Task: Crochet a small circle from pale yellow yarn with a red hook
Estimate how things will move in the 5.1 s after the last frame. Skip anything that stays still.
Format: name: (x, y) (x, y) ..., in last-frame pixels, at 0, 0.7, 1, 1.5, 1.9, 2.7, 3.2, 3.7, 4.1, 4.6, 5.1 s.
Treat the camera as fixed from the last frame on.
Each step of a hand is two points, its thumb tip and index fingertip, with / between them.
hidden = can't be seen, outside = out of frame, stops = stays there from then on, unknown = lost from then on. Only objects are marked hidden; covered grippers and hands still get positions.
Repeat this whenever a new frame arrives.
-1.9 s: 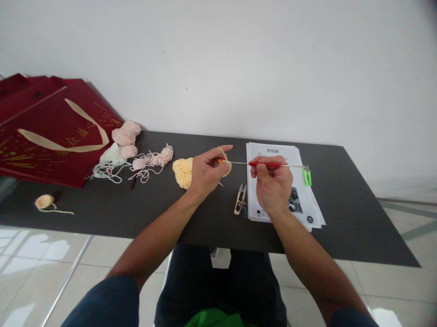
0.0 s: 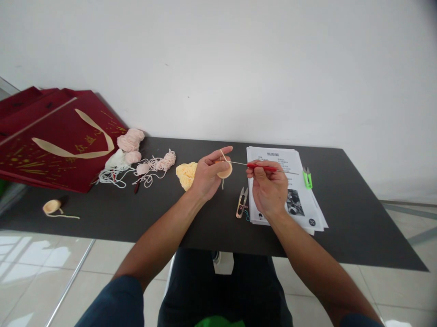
red crochet hook: (262, 167) (264, 170) (262, 169) (255, 165) (253, 166) (250, 179) (253, 174) (257, 166) (266, 168) (257, 178) (248, 182)
small pale yellow crochet circle: (225, 170) (218, 175) (216, 176) (226, 171) (230, 170) (231, 169) (230, 170) (231, 172) (229, 171) (227, 169) (229, 165)
left hand: (232, 165)/(231, 149) (226, 172)/(234, 163) (224, 173)/(233, 168) (234, 169)/(233, 162) (235, 167)/(235, 150) (235, 162)/(230, 146) (236, 165)/(230, 148) (236, 167)/(232, 150) (234, 166)/(229, 150) (231, 163)/(226, 151) (230, 162)/(223, 149)
right hand: (255, 166)/(260, 165) (255, 170)/(262, 169) (256, 169)/(260, 169) (254, 164)/(255, 165) (251, 164)/(252, 163) (241, 177)/(240, 170) (245, 171)/(245, 165) (255, 164)/(256, 165) (260, 166)/(262, 166) (249, 175)/(249, 174) (238, 181)/(235, 174)

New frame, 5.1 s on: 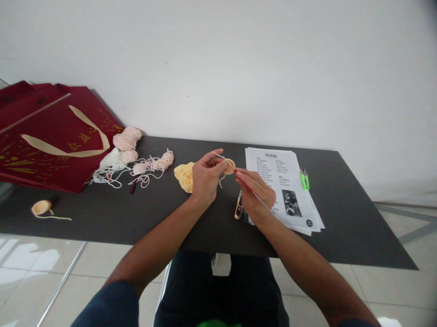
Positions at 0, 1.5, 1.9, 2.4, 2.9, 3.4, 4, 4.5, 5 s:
red crochet hook: (247, 183) (260, 166) (255, 167) (254, 175) (255, 169) (262, 167) (261, 170) (251, 167) (250, 166)
small pale yellow crochet circle: (229, 166) (231, 174) (231, 173) (229, 170) (229, 171) (224, 169) (219, 172) (229, 170) (230, 172)
left hand: (230, 163)/(222, 150) (235, 170)/(234, 161) (235, 168)/(234, 158) (235, 165)/(232, 153) (235, 165)/(231, 152) (232, 167)/(231, 152) (224, 173)/(233, 165) (236, 168)/(237, 164) (236, 170)/(233, 149)
right hand: (237, 182)/(235, 175) (257, 163)/(259, 165) (253, 164)/(253, 165) (246, 173)/(246, 166) (250, 168)/(250, 166) (257, 166)/(259, 166) (256, 168)/(261, 169) (250, 164)/(251, 166) (249, 165)/(248, 166)

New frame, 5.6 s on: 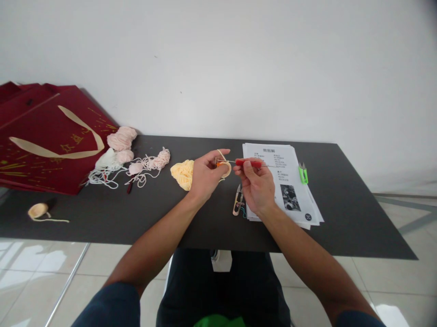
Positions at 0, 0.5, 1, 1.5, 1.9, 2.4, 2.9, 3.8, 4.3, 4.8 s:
red crochet hook: (249, 163) (259, 166) (256, 171) (243, 181) (245, 177) (259, 167) (262, 164) (252, 160) (252, 162) (244, 178)
left hand: (230, 166)/(229, 151) (227, 163)/(226, 150) (224, 162)/(223, 151) (224, 158)/(217, 148) (226, 159)/(222, 145) (231, 165)/(227, 150) (227, 163)/(227, 151) (231, 165)/(232, 157) (231, 163)/(227, 147) (227, 157)/(221, 145)
right hand: (245, 160)/(246, 161) (251, 164)/(255, 164) (246, 168)/(250, 168) (235, 180)/(233, 175) (235, 179)/(235, 173) (250, 165)/(252, 165) (254, 162)/(259, 163) (249, 158)/(250, 158) (247, 158)/(249, 159) (235, 178)/(235, 172)

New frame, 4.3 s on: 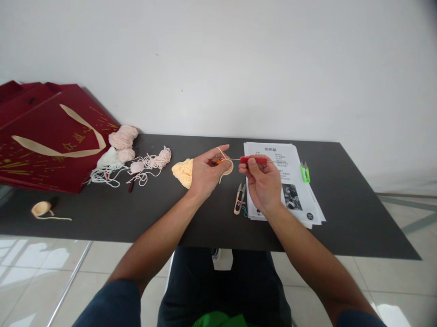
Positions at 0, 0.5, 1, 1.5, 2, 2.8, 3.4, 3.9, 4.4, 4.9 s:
red crochet hook: (253, 161) (246, 177) (255, 161) (262, 162) (261, 163) (251, 160) stops
small pale yellow crochet circle: (227, 166) (225, 162) (226, 164) (222, 166) (217, 169) (226, 165) (229, 166) (228, 165) (230, 166) (231, 169)
left hand: (233, 162)/(228, 145) (229, 156)/(223, 143) (233, 159)/(228, 145) (229, 161)/(227, 147) (224, 166)/(230, 157) (232, 163)/(234, 158) (234, 163)/(232, 148) stops
right hand: (249, 157)/(250, 157) (237, 177)/(236, 170) (250, 159)/(251, 158) (254, 161)/(260, 160) (254, 163)/(259, 162) (249, 158)/(249, 159) (249, 157)/(249, 157) (248, 157)/(248, 159) (250, 158)/(250, 159) (252, 158)/(251, 159)

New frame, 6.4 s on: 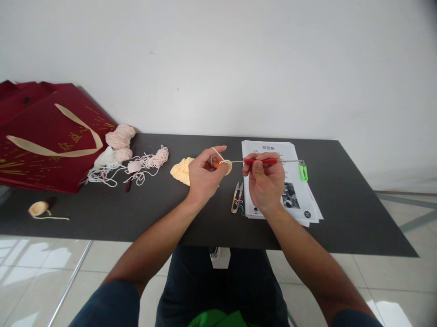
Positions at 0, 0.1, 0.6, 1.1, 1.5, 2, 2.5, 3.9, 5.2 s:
red crochet hook: (260, 161) (259, 162) (252, 159) (260, 163) (259, 165) (258, 166) (258, 165) (248, 171) (253, 159)
left hand: (230, 163)/(226, 148) (229, 163)/(226, 148) (229, 163)/(227, 150) (229, 163)/(225, 148) (227, 162)/(225, 150) (224, 162)/(223, 151) (225, 161)/(223, 151) (225, 158)/(223, 144) (230, 164)/(230, 157)
right hand: (257, 158)/(260, 160) (256, 159)/(258, 161) (250, 157)/(252, 158) (256, 162)/(259, 161) (252, 165)/(257, 163) (250, 166)/(256, 164) (252, 163)/(257, 163) (240, 169)/(241, 164) (251, 157)/(252, 158)

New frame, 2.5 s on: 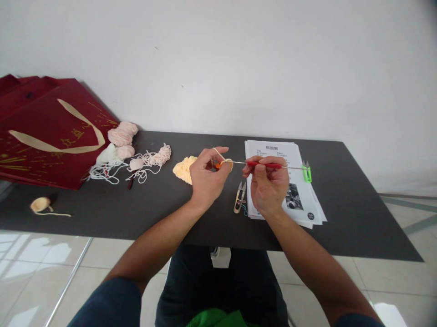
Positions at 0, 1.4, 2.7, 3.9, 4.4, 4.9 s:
red crochet hook: (264, 165) (253, 171) (258, 159) (250, 170) (265, 158) (264, 163)
small pale yellow crochet circle: (227, 165) (229, 160) (231, 167) (226, 162) (225, 165) (218, 168)
left hand: (230, 161)/(227, 150) (230, 157)/(228, 143) (235, 164)/(234, 157) (232, 156)/(228, 144) (234, 163)/(233, 146) (226, 166)/(233, 157)
right hand: (258, 163)/(262, 163) (244, 169)/(246, 164) (256, 157)/(257, 158) (242, 168)/(244, 163) (260, 158)/(264, 157) (259, 162)/(263, 161)

